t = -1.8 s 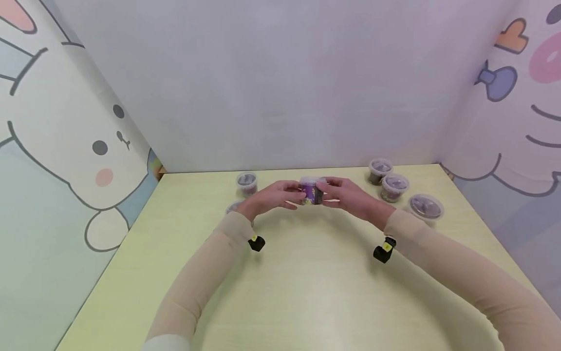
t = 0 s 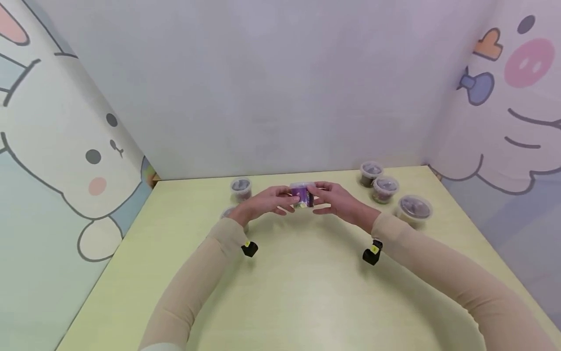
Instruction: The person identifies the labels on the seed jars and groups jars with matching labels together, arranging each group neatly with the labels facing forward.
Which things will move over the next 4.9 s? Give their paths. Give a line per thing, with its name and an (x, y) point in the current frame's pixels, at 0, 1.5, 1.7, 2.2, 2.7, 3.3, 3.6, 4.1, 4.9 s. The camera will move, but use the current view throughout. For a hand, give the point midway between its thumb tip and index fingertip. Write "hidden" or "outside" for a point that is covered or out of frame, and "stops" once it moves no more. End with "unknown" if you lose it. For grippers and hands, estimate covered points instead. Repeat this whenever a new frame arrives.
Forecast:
seed jar with purple label: (302, 196) (301, 194) (301, 193) (298, 195) (296, 194) (276, 185) (269, 183) (265, 185) (263, 189)
left hand: (298, 199) (295, 198) (293, 198) (292, 198) (290, 196) (270, 191) (260, 187) (256, 187) (255, 185)
right hand: (310, 187) (308, 186) (308, 186) (305, 187) (301, 187) (279, 183) (271, 181) (267, 181) (265, 183)

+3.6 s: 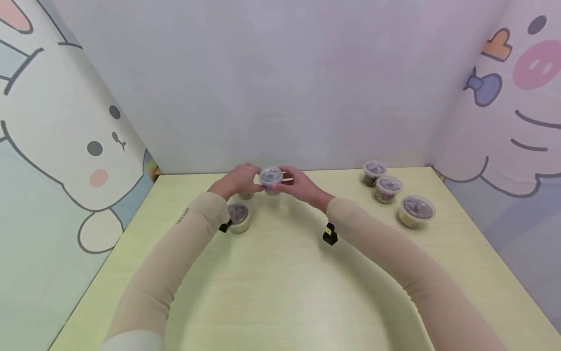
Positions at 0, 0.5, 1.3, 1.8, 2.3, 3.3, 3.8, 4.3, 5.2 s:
left hand: (262, 184) (258, 184) (257, 182) (257, 181) (257, 182) (263, 178) (327, 184) (393, 202) (413, 203)
right hand: (274, 178) (269, 178) (267, 180) (268, 179) (268, 178) (280, 174) (353, 167) (417, 187) (427, 200)

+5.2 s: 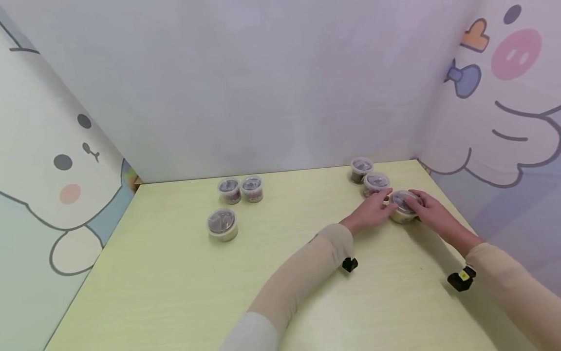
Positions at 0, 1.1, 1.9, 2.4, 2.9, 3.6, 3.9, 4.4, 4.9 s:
seed jar with yellow label: (403, 207) (402, 206) (376, 198) (338, 198) (300, 191) (280, 192) stops
left hand: (399, 198) (398, 199) (369, 188) (330, 187) (291, 181) (270, 181) stops
right hand: (413, 195) (417, 197) (385, 194) (348, 191) (309, 181) (289, 181) stops

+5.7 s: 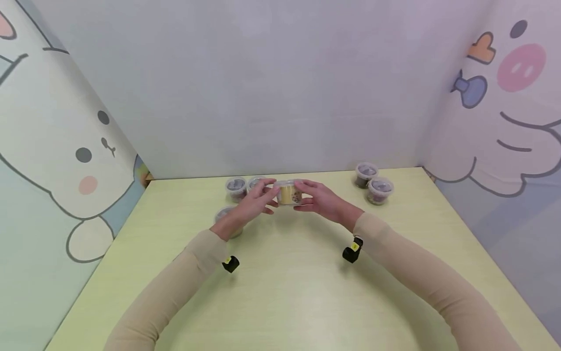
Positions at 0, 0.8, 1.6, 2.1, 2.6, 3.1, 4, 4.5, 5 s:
seed jar with yellow label: (289, 193) (284, 194) (283, 193) (281, 196) (277, 201) (270, 204) (259, 215) stops
left hand: (276, 184) (272, 183) (275, 182) (272, 185) (270, 193) (264, 200) (255, 215) stops
right hand: (294, 183) (289, 183) (289, 183) (289, 185) (283, 195) (276, 202) (263, 213) (262, 212) (259, 209)

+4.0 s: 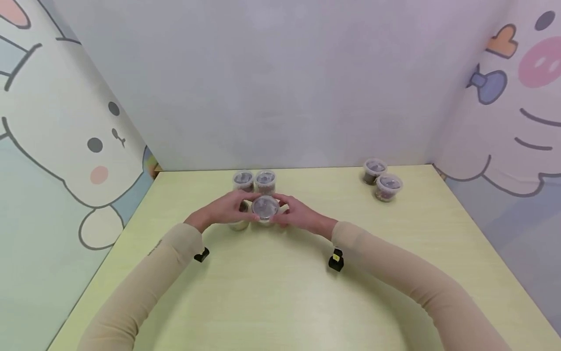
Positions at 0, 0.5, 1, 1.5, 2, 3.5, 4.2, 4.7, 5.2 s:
left hand: (261, 210) (259, 210) (258, 209) (258, 209) (259, 209) (361, 179) (386, 178) stops
right hand: (269, 208) (269, 206) (265, 204) (265, 204) (265, 203) (397, 159) (399, 173) stops

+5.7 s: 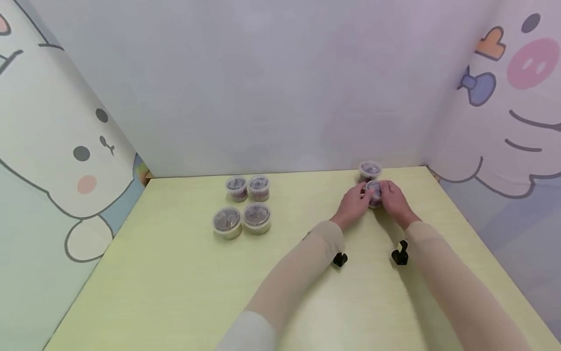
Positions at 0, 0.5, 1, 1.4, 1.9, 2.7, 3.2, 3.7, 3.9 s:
seed jar with purple label: (374, 193) (367, 196) (337, 193) (314, 197) (307, 200) (299, 195) stops
left hand: (374, 185) (366, 188) (332, 183) (307, 185) (298, 190) (292, 183) (290, 181) stops
right hand: (386, 181) (374, 185) (343, 181) (320, 186) (312, 188) (309, 187) stops

